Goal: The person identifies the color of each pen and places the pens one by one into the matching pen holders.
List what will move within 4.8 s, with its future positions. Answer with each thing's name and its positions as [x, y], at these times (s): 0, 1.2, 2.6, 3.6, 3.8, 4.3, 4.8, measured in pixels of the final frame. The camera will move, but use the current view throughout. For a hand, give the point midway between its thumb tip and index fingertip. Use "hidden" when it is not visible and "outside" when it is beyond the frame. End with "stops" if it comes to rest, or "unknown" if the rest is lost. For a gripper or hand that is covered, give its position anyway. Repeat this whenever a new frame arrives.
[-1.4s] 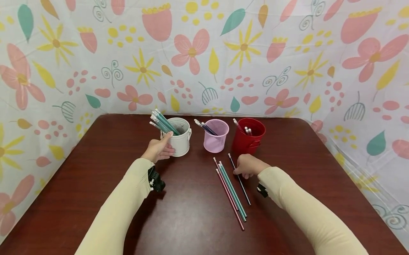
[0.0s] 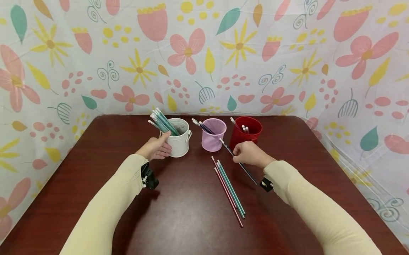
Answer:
dark blue pencil: [238, 161] [227, 113] [215, 124] [210, 130] stops
right hand: [242, 159] [234, 110] [222, 122] [220, 131] [222, 129] [229, 148] [235, 175]

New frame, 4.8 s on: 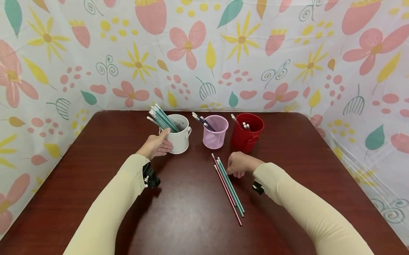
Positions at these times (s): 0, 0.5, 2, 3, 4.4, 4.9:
teal pencil: [231, 185] [231, 185] [229, 159] [226, 141] [183, 105] [181, 118]
right hand: [235, 173] [231, 175] [226, 153] [228, 131] [189, 98] [187, 113]

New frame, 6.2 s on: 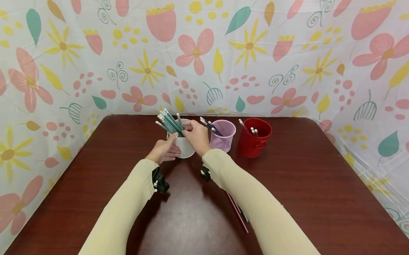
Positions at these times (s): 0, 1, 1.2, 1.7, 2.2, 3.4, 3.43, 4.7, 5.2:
teal pencil: [240, 207] [240, 207] [240, 207] [240, 207] [239, 197] [235, 189] [235, 189] [224, 130] [211, 108]
right hand: [190, 128] [214, 157] [229, 166] [239, 185] [241, 190] [238, 181] [238, 180] [225, 128] [214, 107]

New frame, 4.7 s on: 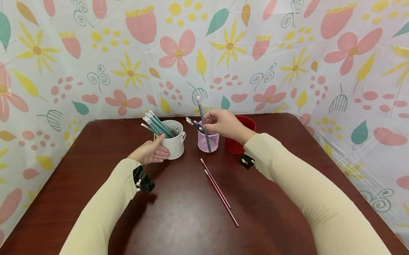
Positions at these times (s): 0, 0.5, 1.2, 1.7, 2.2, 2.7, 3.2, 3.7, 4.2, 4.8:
teal pencil: [204, 125] [192, 105] [176, 112] [173, 119] [171, 125] [166, 125] [166, 130] hidden hidden hidden
right hand: [210, 126] [199, 107] [182, 111] [181, 122] [179, 129] [177, 130] [179, 133] [210, 160] [224, 182] [223, 186]

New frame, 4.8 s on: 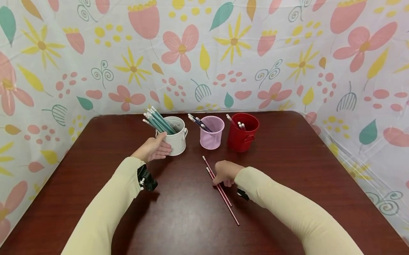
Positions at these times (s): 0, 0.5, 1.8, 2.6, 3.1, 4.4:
red pencil: [217, 181] [216, 183] [221, 148] [254, 90] [264, 74] [244, 117]
right hand: [224, 184] [223, 186] [224, 146] [257, 88] [265, 73] [250, 108]

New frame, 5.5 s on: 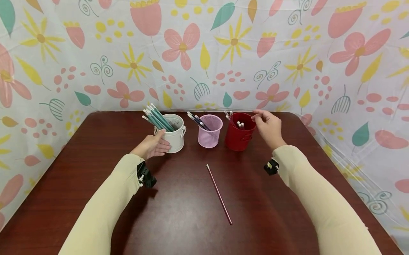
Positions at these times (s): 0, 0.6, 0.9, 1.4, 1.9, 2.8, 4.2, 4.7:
red pencil: [219, 194] [219, 194] [219, 194] [218, 194] [216, 190] [217, 164] [252, 94] [255, 101]
right hand: [262, 113] [243, 136] [223, 158] [221, 183] [220, 179] [214, 147] [259, 87] [262, 99]

